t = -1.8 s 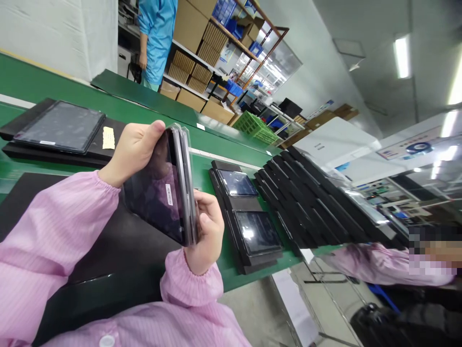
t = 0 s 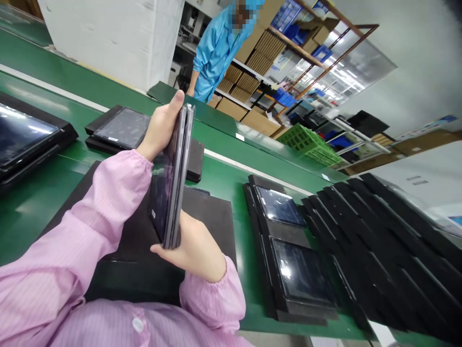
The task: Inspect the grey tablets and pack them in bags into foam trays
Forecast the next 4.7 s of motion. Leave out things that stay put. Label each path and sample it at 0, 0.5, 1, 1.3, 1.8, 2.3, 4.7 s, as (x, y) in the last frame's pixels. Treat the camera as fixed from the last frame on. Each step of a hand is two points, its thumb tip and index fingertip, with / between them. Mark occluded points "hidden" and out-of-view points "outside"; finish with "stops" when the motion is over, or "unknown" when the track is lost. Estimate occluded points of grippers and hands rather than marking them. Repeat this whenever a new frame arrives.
grey tablet: (180, 177) (183, 173) (186, 188) (178, 202) (177, 206) (176, 212) (148, 178)
grey tablet: (167, 177) (171, 175) (173, 187) (167, 199) (165, 203) (164, 207) hidden
left hand: (182, 84)/(174, 122) (189, 94)/(178, 127) (205, 112)/(205, 127) (193, 187)/(221, 138) (182, 201)/(224, 147) (182, 207)/(237, 144) unknown
right hand: (154, 247)/(157, 209) (160, 245)/(164, 197) (178, 215)/(179, 184) (187, 184)/(204, 147) (180, 194)/(213, 148) (183, 193)/(214, 151) (174, 164)/(164, 173)

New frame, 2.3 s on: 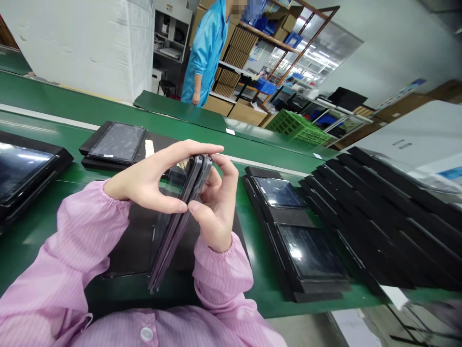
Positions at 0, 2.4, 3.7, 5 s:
grey tablet: (183, 220) (149, 191) (148, 201) (156, 214)
grey tablet: (172, 218) hidden hidden (114, 204)
clear plastic film: hidden (151, 186) (48, 287) (157, 214)
right hand: (187, 201)/(208, 158) (173, 173)/(165, 182) (90, 326)/(97, 329) (180, 226)/(185, 227)

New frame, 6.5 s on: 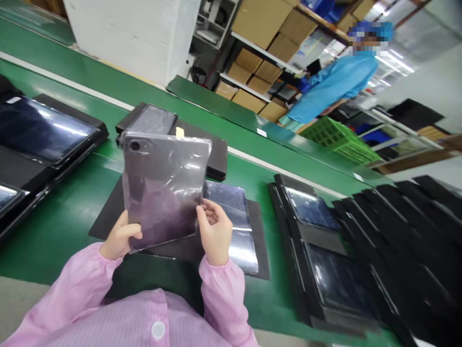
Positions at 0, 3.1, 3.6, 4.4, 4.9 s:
grey tablet: (231, 224) (219, 222) (237, 228) (351, 270) (349, 273)
grey tablet: (163, 191) (138, 199) (169, 182) (317, 200) (316, 202)
black foam tray: (184, 227) (179, 215) (200, 204) (333, 231) (330, 234)
right hand: (199, 207)/(199, 202) (255, 238)/(254, 239) (293, 257)/(287, 256) (394, 333)/(385, 328) unknown

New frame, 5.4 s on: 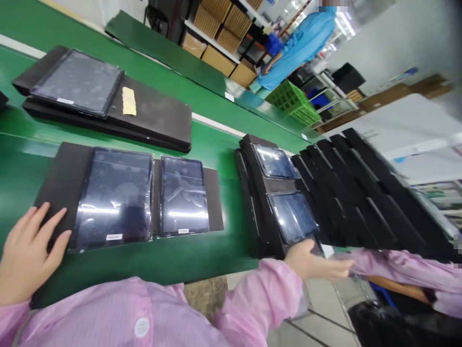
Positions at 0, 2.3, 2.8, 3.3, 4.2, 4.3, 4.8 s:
clear plastic film with white label: (115, 196) hidden outside (41, 231) (121, 184) stops
clear plastic film with white label: (183, 196) (183, 196) (183, 196) (183, 196) (183, 196) (182, 186) (159, 182)
right hand: (301, 229)/(345, 236) (87, 205)/(120, 169) outside (180, 200)/(177, 182) (215, 215)/(209, 211) (216, 214)/(210, 209) (176, 218)/(169, 196)

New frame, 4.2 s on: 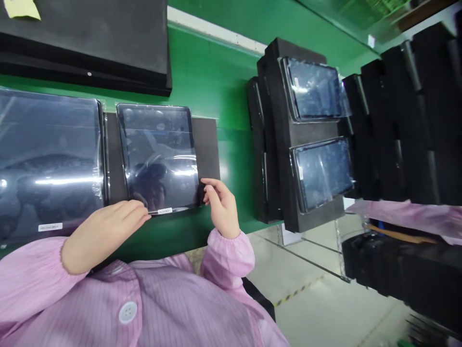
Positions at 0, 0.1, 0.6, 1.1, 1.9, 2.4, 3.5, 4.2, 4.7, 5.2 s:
grey tablet: (47, 166) (47, 166) (47, 166) (47, 166) (51, 173) (50, 172) outside hidden hidden hidden
grey tablet: (159, 159) (158, 160) (161, 159) (161, 159) (163, 164) (149, 163) hidden outside (35, 160) (79, 167)
clear plastic film with white label: (47, 166) (47, 166) (47, 166) (47, 166) (54, 173) (51, 172) outside hidden hidden hidden
clear plastic film with white label: (159, 159) (157, 152) (123, 151) (99, 214) (164, 164) (152, 161) hidden hidden hidden hidden
left hand: (144, 218)/(143, 217) (131, 210)/(131, 208) (128, 223)/(139, 222) unknown
right hand: (207, 186)/(200, 181) (208, 185)/(201, 178) (145, 201)/(133, 172) (158, 211)/(135, 203) (177, 180)/(191, 179) (167, 180)/(172, 166) (53, 155)/(81, 129) unknown

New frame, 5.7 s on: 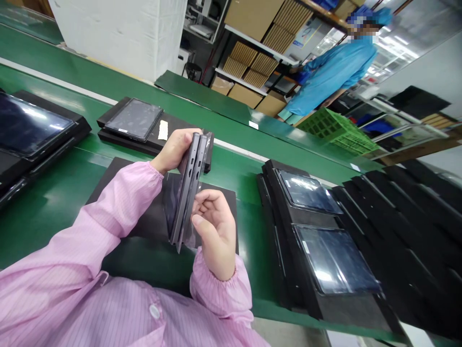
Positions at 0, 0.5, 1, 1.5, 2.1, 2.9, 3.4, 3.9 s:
grey tablet: (181, 188) (188, 180) (198, 176) (201, 181) (203, 197) (203, 200) (203, 203) (201, 210)
grey tablet: (193, 191) (211, 180) (227, 178) (232, 183) (231, 203) (229, 208) (228, 210) (227, 212)
clear plastic film with white label: hidden (186, 180) (197, 176) (200, 181) (202, 197) (201, 200) (201, 203) (200, 209)
left hand: (192, 130)/(194, 151) (203, 129)/(192, 148) (219, 133)/(209, 137) (227, 140)/(213, 142) (234, 160)/(215, 155) (232, 163)/(215, 157) (233, 164)/(227, 162) (228, 166)/(236, 168)
right hand: (191, 214)/(196, 201) (214, 203)/(216, 191) (231, 198)/(229, 186) (235, 202)/(231, 188) (217, 216)/(228, 191) (214, 220)/(226, 192) (213, 220)/(224, 191) (212, 220)/(223, 190)

